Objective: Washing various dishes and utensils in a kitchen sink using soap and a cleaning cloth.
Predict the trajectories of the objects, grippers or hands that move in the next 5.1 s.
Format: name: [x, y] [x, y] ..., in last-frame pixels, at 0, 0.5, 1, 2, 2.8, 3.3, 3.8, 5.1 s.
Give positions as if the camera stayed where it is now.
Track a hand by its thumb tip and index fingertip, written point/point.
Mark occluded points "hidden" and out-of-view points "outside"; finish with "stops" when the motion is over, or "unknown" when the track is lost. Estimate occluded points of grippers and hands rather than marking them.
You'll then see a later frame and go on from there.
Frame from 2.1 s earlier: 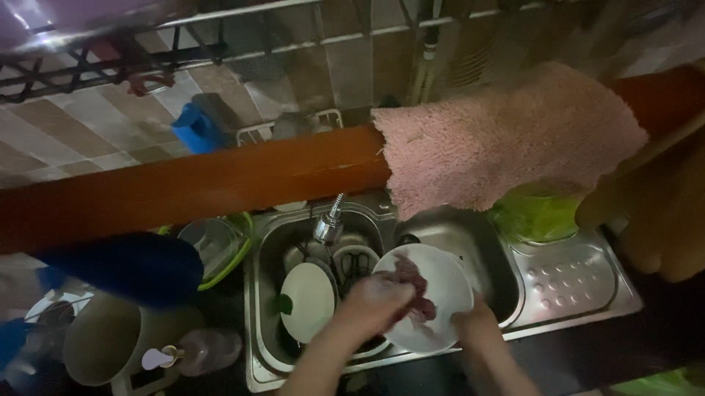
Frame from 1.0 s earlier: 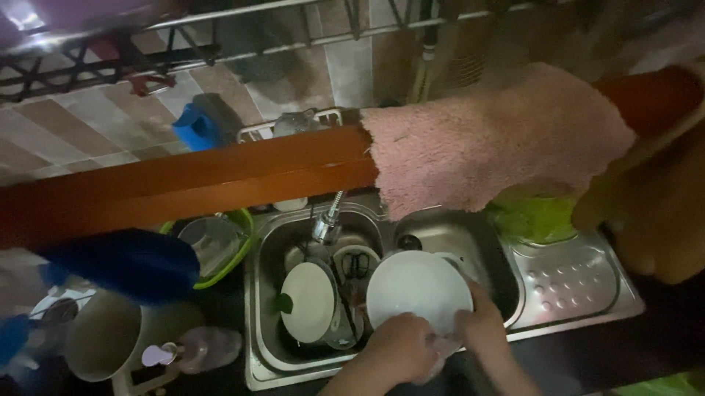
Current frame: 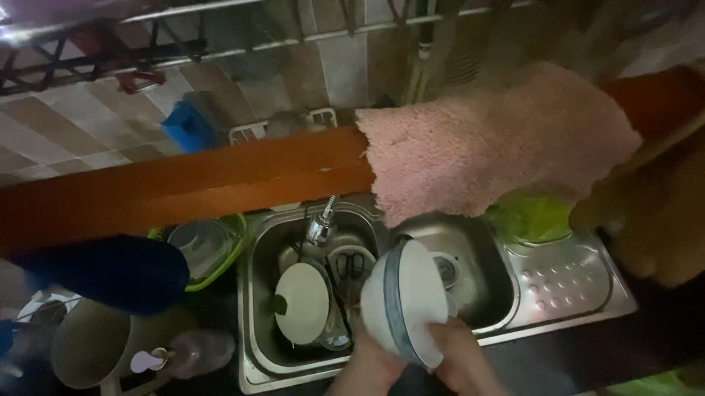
dark red soapy cleaning cloth: [400, 321] [384, 310] [352, 317] [290, 338] [360, 333] [354, 329] [354, 309] [386, 357]
large white bowl with blue band: [404, 303] [452, 262] [443, 257] [428, 248] stops
plain white plate: [301, 303] [301, 303] [301, 303] [287, 303] [330, 315] [373, 328] [398, 308] [391, 295]
left hand: [387, 294]/[406, 285] [398, 308]/[397, 306] [349, 308]/[358, 305] [272, 330]/[286, 322] [365, 353]/[370, 335] [355, 344]/[358, 322] [364, 307]/[367, 303] [376, 324]/[388, 303]
right hand: [429, 330]/[420, 326] [453, 290]/[451, 285] [453, 277]/[448, 277] [328, 315]/[331, 301] [389, 301]/[382, 301] [422, 295]/[414, 306] [437, 294]/[440, 286] [423, 304]/[429, 293]

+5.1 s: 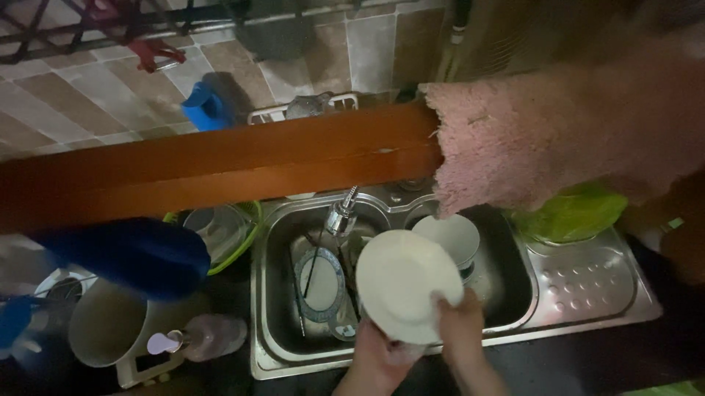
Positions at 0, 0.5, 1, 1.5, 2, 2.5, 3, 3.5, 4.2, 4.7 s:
dark red soapy cleaning cloth: [401, 348] [398, 270] [393, 271] [436, 296] [380, 287] [354, 304] [306, 323] [308, 316] [360, 296] [376, 277]
plain white plate: [409, 286] [429, 297] [420, 300] [456, 256] [453, 249] [447, 248] stops
plate with blue patterned rim: [319, 284] [319, 284] [319, 284] [319, 284] [319, 284] [319, 284] [319, 284] [337, 296] [382, 316] [386, 318]
left hand: [392, 315]/[403, 294] [429, 299]/[405, 259] [400, 286]/[396, 266] [440, 310]/[442, 289] [385, 290]/[376, 280] [342, 289]/[350, 284] [290, 309]/[293, 307] [306, 305]/[315, 303] [363, 294]/[367, 282] [392, 300]/[390, 296]
right hand: [438, 297]/[444, 286] [469, 294]/[460, 289] [469, 284]/[453, 285] [496, 252]/[493, 250] [484, 250]/[487, 249] [458, 257]/[481, 244] [348, 299]/[354, 287] [361, 294]/[364, 284] [425, 298]/[421, 285] [435, 295]/[420, 292]

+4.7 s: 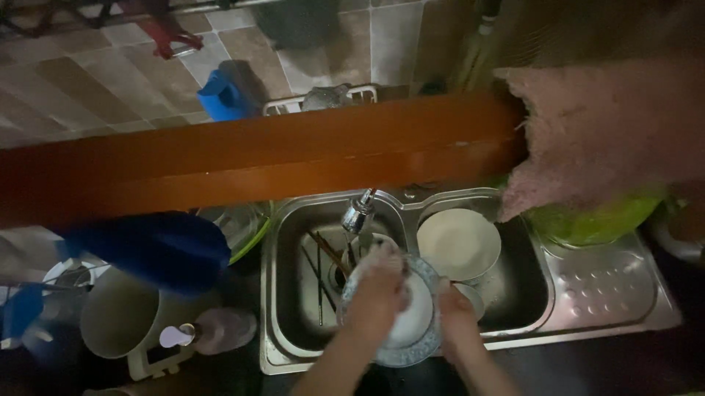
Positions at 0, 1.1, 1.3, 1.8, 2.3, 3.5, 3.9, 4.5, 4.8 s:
dark red soapy cleaning cloth: [386, 270] [447, 311] [439, 295] [364, 263] [391, 254] [430, 284] [375, 291] [332, 318] [357, 314]
plate with blue patterned rim: [397, 311] [425, 287] [433, 278] [417, 284] [432, 273] [466, 244] [459, 242] stops
long wooden tongs: [331, 254] [331, 254] [331, 254] [331, 254] [331, 254] [331, 254] [331, 254] [345, 274] [366, 284]
left hand: [401, 293]/[399, 290] [447, 349]/[446, 338] [434, 320]/[434, 315] [376, 258]/[370, 248] [404, 277]/[400, 249] [416, 256]/[434, 263] [365, 268]/[374, 270] [321, 303]/[332, 303] [353, 292]/[361, 296]
right hand: [443, 290]/[429, 286] [474, 264]/[457, 274] [473, 257]/[439, 268] [450, 308]/[443, 317] [453, 296]/[444, 282] [473, 280]/[460, 269] [467, 278]/[466, 277] [386, 316]/[387, 311] [375, 322]/[380, 322]

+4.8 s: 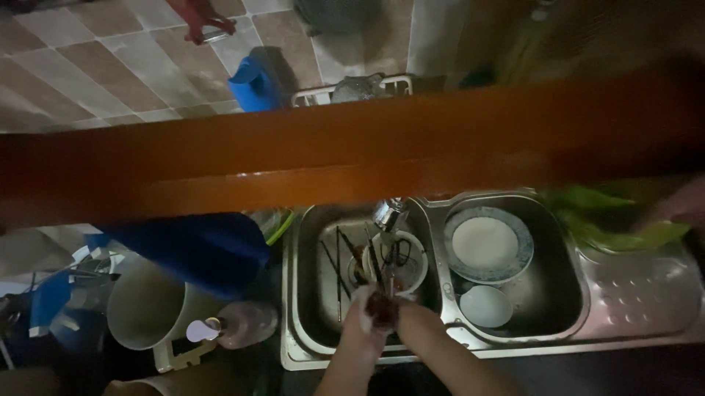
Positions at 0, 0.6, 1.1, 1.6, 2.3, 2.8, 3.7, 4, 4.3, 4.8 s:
dark red soapy cleaning cloth: [378, 309] [344, 257] [380, 272] [369, 285] [373, 290] [380, 310] [406, 273] [422, 283] [424, 277] [441, 283]
long wooden tongs: [392, 280] [440, 308] [512, 271] [497, 265] [473, 251] stops
black-handled scissors: [398, 254] [398, 254] [398, 254] [398, 254] [398, 254] [405, 270] [471, 300] [467, 309] [470, 319] [454, 280]
left hand: [374, 287]/[382, 291] [348, 248]/[354, 247] [365, 256]/[371, 257] [368, 276]/[370, 277] [388, 283]/[381, 286] [395, 309]/[383, 296] [391, 258]/[408, 248] [426, 271]/[426, 267] [428, 269]/[425, 260] [442, 266]/[455, 269]
right hand: [396, 318]/[400, 318] [456, 333]/[447, 331] [538, 336]/[535, 343] [509, 320]/[516, 312] [424, 308]/[426, 294] [429, 293]/[416, 269] [492, 291]/[445, 297] [453, 323]/[453, 310] [464, 343]/[457, 329] [450, 281]/[456, 270]

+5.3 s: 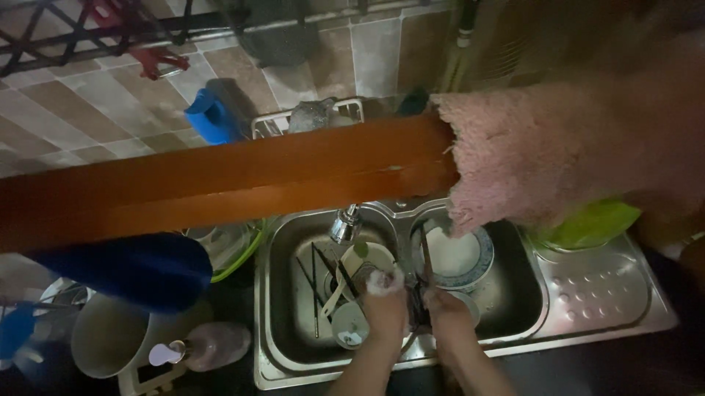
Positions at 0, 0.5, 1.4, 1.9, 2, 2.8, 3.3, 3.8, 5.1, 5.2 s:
dark red soapy cleaning cloth: [390, 289] [355, 299] [358, 287] [366, 290] [356, 283] [338, 298] [341, 304] [385, 310] [406, 316] [388, 301]
black-handled scissors: [416, 303] [449, 279] [433, 277] stops
metal tongs: [349, 283] [349, 283] [378, 274] [380, 307] [377, 311] [450, 268] stops
cream plastic rice spoon: [340, 284] [340, 284] [340, 284] [340, 284] [340, 284] [346, 275] [352, 280] [404, 285] [422, 322] [421, 311]
left hand: [403, 275]/[400, 278] [366, 305]/[363, 310] [372, 299]/[365, 280] [370, 277]/[378, 278] [358, 267]/[366, 268] [346, 299]/[332, 299] [368, 307]/[356, 305] [396, 316]/[385, 324] [401, 313]/[412, 309] [401, 306]/[401, 295]
right hand: [428, 294]/[419, 297] [446, 287]/[451, 288] [410, 302]/[413, 312] [396, 340]/[402, 343] [401, 347]/[405, 351] [464, 305]/[473, 304] [408, 319]/[407, 308] [405, 309]/[403, 306] [443, 335]/[447, 334] [435, 325]/[437, 326]

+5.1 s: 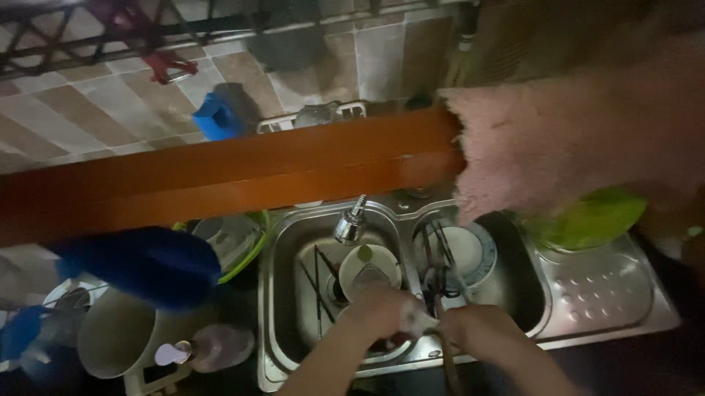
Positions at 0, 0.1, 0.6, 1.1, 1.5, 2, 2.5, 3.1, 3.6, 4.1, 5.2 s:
dark red soapy cleaning cloth: [410, 319] [392, 305] [425, 292] [379, 310] [336, 316] [312, 317] [295, 302] [351, 311] [378, 306] [373, 298] [381, 304]
cream plastic rice spoon: [427, 322] [427, 311] [419, 259] [427, 268] [413, 259] stops
small bowl with blue pattern: [349, 328] [349, 328] [349, 328] [349, 328] [349, 328] [348, 325] [349, 298] [304, 296] [335, 272] [331, 287] [357, 313]
left hand: [405, 316]/[416, 312] [405, 309]/[405, 299] [421, 288]/[435, 291] [369, 299]/[384, 297] [328, 306]/[336, 298] [308, 307]/[318, 300] [285, 293]/[303, 292] [351, 303]/[345, 289] [391, 331]/[390, 310] [381, 305]/[384, 295] [393, 299]/[382, 279]
right hand: [447, 338]/[451, 337] [439, 328]/[441, 329] [440, 298]/[430, 311] [444, 294]/[418, 307] [385, 332]/[392, 338] [354, 317]/[352, 314] [360, 314]/[348, 317] [375, 307]/[382, 286] [397, 283]/[400, 271] [397, 302]/[399, 288] [402, 320]/[398, 300]

